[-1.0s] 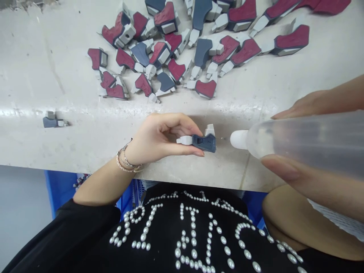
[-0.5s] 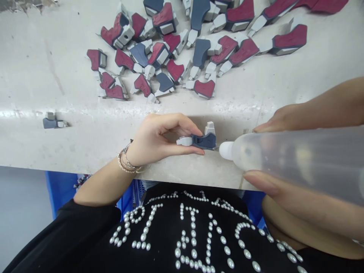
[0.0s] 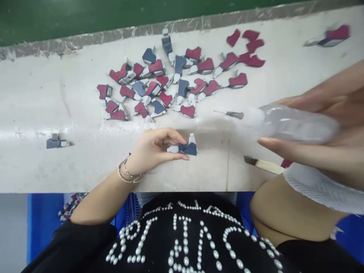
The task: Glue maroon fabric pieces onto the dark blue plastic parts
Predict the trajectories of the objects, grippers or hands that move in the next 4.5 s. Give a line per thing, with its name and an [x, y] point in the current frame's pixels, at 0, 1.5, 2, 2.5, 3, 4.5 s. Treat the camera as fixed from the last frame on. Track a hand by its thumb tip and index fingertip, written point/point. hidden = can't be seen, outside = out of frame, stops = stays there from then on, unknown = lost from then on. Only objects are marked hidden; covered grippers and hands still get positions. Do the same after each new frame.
dark blue and gray plastic part: [187, 149] [217, 174] [206, 171] [204, 169] [207, 169] [208, 174]
maroon fabric piece: hidden [270, 175] [217, 187] [208, 175] [209, 173] [210, 178]
left hand: [188, 162]/[185, 145] [223, 187]/[216, 172] [207, 181]/[204, 171] [209, 183]/[204, 172] [211, 183]/[207, 175] [212, 189]/[210, 178]

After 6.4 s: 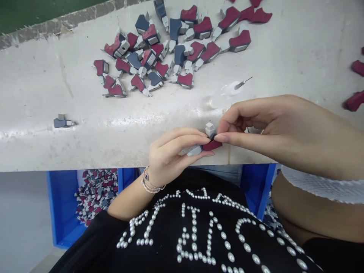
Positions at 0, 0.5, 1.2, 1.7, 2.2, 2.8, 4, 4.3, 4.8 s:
dark blue and gray plastic part: [209, 139] [209, 143] [210, 144] [208, 141] [206, 149] [209, 157] [201, 159] [201, 156] [200, 164]
maroon fabric piece: [212, 146] [211, 151] [210, 151] [206, 150] [204, 158] [209, 166] [203, 162] [204, 161] hidden
left hand: [213, 157]/[210, 141] [213, 163]/[209, 146] [210, 160]/[208, 145] [209, 158]/[205, 145] [208, 169]/[202, 154] [210, 173]/[206, 163] [203, 165]/[196, 155] [204, 165]/[198, 153] [204, 166]/[196, 159]
right hand: [214, 134]/[221, 140] [217, 145]/[213, 145] unknown

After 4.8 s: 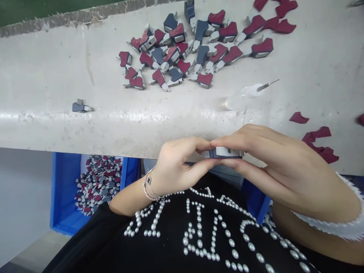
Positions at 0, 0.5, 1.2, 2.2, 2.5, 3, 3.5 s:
clear glue bottle with needle tip: [243, 96] [243, 96] [243, 96] [243, 96] [243, 96] [266, 95] outside
dark blue and gray plastic part: [223, 153] [223, 158] [218, 165] [197, 141] [185, 45] stops
dark blue and gray plastic part: [79, 107] [79, 107] [79, 107] [79, 107] [79, 107] [91, 111] [206, 95]
left hand: [221, 158]/[215, 151] [227, 167]/[220, 154] [228, 184]/[213, 169] [200, 148]/[195, 147] [151, 62]/[148, 56] [84, 99]/[90, 97] [213, 103]/[222, 83]
right hand: [226, 160]/[209, 148] [229, 166]/[210, 150] [228, 173]/[220, 160] [202, 150]/[215, 151] [234, 111]/[243, 91] [253, 100]/[254, 86] [322, 82]/[304, 57]

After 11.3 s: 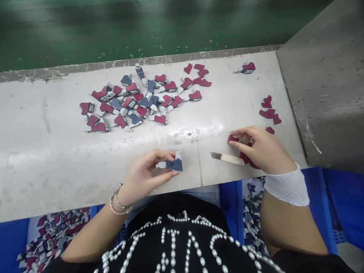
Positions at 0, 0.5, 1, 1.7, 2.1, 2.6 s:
maroon fabric piece: [233, 140] [218, 159] [186, 174] [178, 169] [178, 166] [180, 174]
left hand: [176, 174]/[173, 163] [180, 176]/[174, 164] [181, 174]/[174, 162] [180, 178]/[175, 164] [178, 176]/[174, 164] [180, 184]/[177, 170]
right hand: [232, 141]/[234, 136] [219, 159]/[218, 157] [189, 179]/[186, 172] [184, 169]/[188, 170] [182, 165]/[187, 166] [181, 167]/[179, 164]

